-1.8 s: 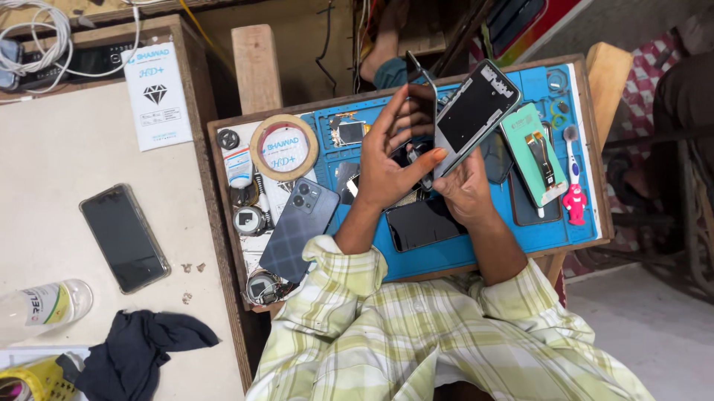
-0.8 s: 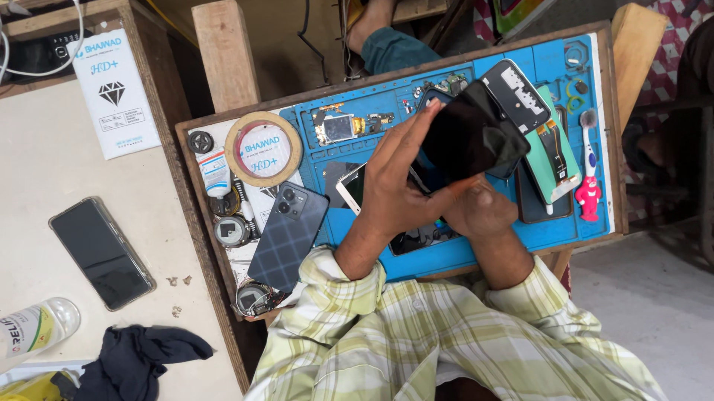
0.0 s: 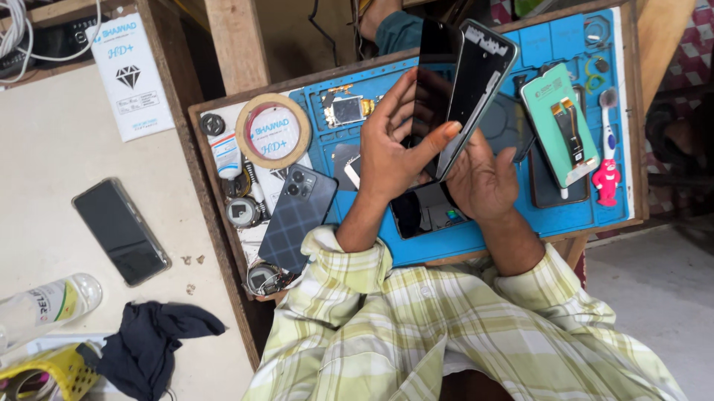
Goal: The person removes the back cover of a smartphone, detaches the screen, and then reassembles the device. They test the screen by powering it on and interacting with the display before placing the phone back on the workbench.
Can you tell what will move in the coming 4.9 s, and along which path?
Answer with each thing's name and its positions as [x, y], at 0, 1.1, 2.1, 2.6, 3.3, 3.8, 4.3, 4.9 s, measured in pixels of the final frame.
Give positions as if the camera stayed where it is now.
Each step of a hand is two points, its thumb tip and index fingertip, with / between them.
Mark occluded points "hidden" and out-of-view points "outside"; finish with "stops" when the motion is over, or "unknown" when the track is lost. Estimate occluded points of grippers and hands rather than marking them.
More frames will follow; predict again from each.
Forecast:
light blue Vivo smartphone: [469, 98] [326, 80] [306, 113] [309, 103] [356, 124] [395, 142] [405, 83] [404, 87]
gold-edged smartphone: [356, 170] [387, 178] [438, 213] [473, 158] [307, 193] [153, 337] [168, 341] [168, 341]
left hand: [454, 130]/[417, 66] [303, 102]/[343, 59] [266, 141]/[308, 77] [275, 130]/[314, 64] [395, 55]/[387, 22] [328, 110]/[328, 74] [403, 71]/[406, 41] [396, 97]/[404, 69]
right hand: [519, 149]/[444, 125] [424, 180]/[392, 144] [467, 239]/[442, 183] [486, 194]/[488, 126] [356, 205]/[290, 154] [197, 326]/[124, 328] [408, 205]/[415, 182] [550, 153]/[600, 108]

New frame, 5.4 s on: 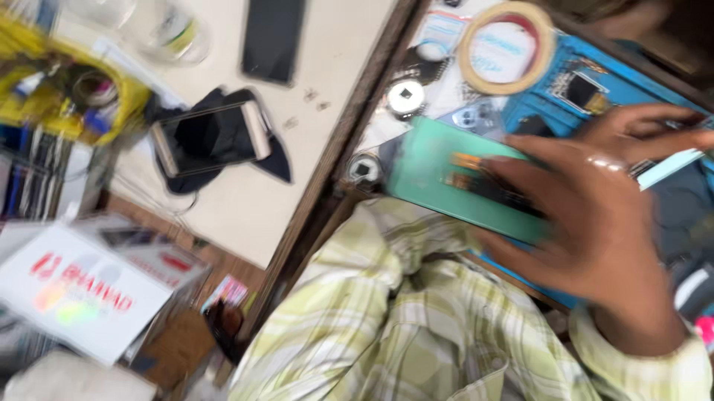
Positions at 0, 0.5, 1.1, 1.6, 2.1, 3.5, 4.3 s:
light blue Vivo smartphone: [675, 165] [650, 170] [670, 95] [640, 73] [613, 59] [484, 55] [532, 86]
green-backed display with flex cable: [474, 182] [259, 54] [292, 59] stops
dark translucent phone case: [683, 223] [683, 223] [683, 223] [664, 203] outside outside outside
small metal blade: [646, 220] [646, 220] [646, 220] [646, 220] [646, 220] [624, 209] [620, 212]
left hand: outside [678, 87]/[690, 58] [674, 95]/[674, 71] [634, 84]/[640, 69] [579, 66]/[613, 47] [445, 78]/[492, 34] [500, 94]/[542, 64]
right hand: [491, 229]/[508, 169] [282, 99]/[259, 47] [536, 204]/[548, 182] [627, 243]/outside [678, 282]/outside [609, 226]/[622, 219] [608, 232]/[626, 221]

